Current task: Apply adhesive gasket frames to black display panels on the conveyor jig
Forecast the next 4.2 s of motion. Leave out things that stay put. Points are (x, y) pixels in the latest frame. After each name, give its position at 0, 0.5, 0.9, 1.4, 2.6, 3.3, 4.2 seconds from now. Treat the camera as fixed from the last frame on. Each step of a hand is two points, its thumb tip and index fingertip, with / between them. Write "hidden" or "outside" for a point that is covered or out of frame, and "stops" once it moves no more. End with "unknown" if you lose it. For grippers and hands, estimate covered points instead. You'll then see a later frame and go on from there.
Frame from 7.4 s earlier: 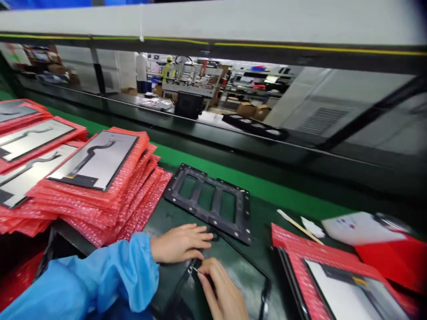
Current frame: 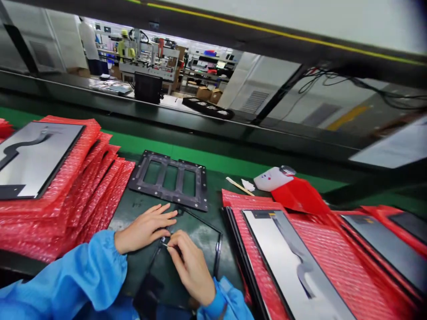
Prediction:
small thin pick tool: (167, 245) (174, 246) (172, 246) (167, 252) (163, 255) (162, 256) (156, 267)
left hand: (170, 233)/(180, 220) (170, 235)/(180, 220) (171, 235)/(179, 221) (171, 237)/(179, 222) (148, 248)/(145, 253) (160, 243)/(158, 246) (162, 242)/(167, 234)
right hand: (171, 246)/(169, 251) (177, 246)/(175, 251) (176, 246)/(174, 251) (168, 252)/(165, 253) (163, 253)/(162, 255) (162, 255)/(160, 259) (161, 263)/(161, 272)

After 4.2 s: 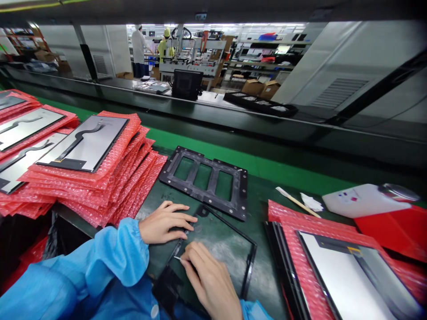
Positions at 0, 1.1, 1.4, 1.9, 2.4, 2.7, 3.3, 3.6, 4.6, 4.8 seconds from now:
small thin pick tool: (179, 260) (186, 302) (186, 260) (182, 258) (179, 259) (177, 270) (181, 301) outside (176, 265) (177, 266)
right hand: (185, 258)/(185, 266) (191, 298)/(192, 308) (189, 260)/(189, 265) (184, 257)/(182, 259) (183, 259)/(182, 263) (183, 268)/(182, 276) unknown

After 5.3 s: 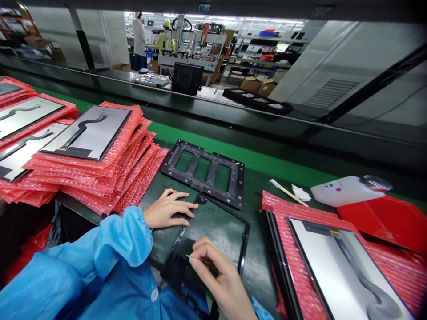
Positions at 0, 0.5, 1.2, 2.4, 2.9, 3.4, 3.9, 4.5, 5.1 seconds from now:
small thin pick tool: (190, 257) (183, 253) (178, 250) (179, 280) (184, 286) (191, 294) (192, 242) (174, 253) (169, 250)
left hand: (190, 225)/(194, 218) (189, 225)/(194, 218) (190, 224)/(194, 217) (190, 225)/(195, 218) (190, 226)/(195, 218) (190, 227)/(197, 213) (179, 259)/(178, 254) (166, 241)/(162, 245) (168, 239)/(164, 244)
right hand: (193, 254)/(195, 265) (184, 251)/(183, 254) (183, 249)/(182, 256) (182, 277)/(184, 287) unknown

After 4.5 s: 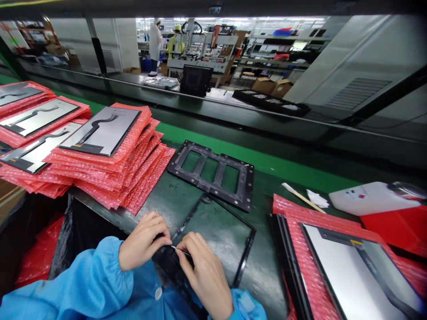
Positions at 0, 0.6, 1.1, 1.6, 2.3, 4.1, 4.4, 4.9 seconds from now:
small thin pick tool: (179, 250) (174, 247) (174, 244) (173, 242) (170, 247) hidden hidden hidden
left hand: (171, 238)/(167, 242) (173, 236)/(169, 240) (172, 231)/(168, 238) (171, 230)/(166, 235) (176, 227)/(185, 221) (181, 229)/(191, 218) unknown

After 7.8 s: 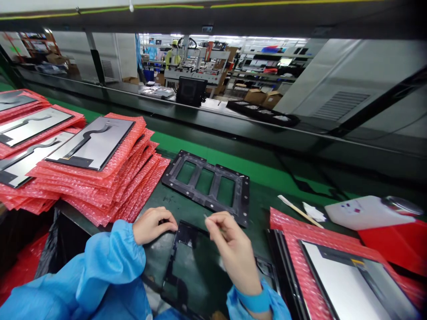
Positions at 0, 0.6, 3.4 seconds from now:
small thin pick tool: (207, 218) (184, 238) hidden
left hand: (179, 227)/(176, 231) (181, 226)/(177, 230) (181, 227)/(187, 215)
right hand: (208, 220)/(208, 225) (184, 237)/(185, 242) unknown

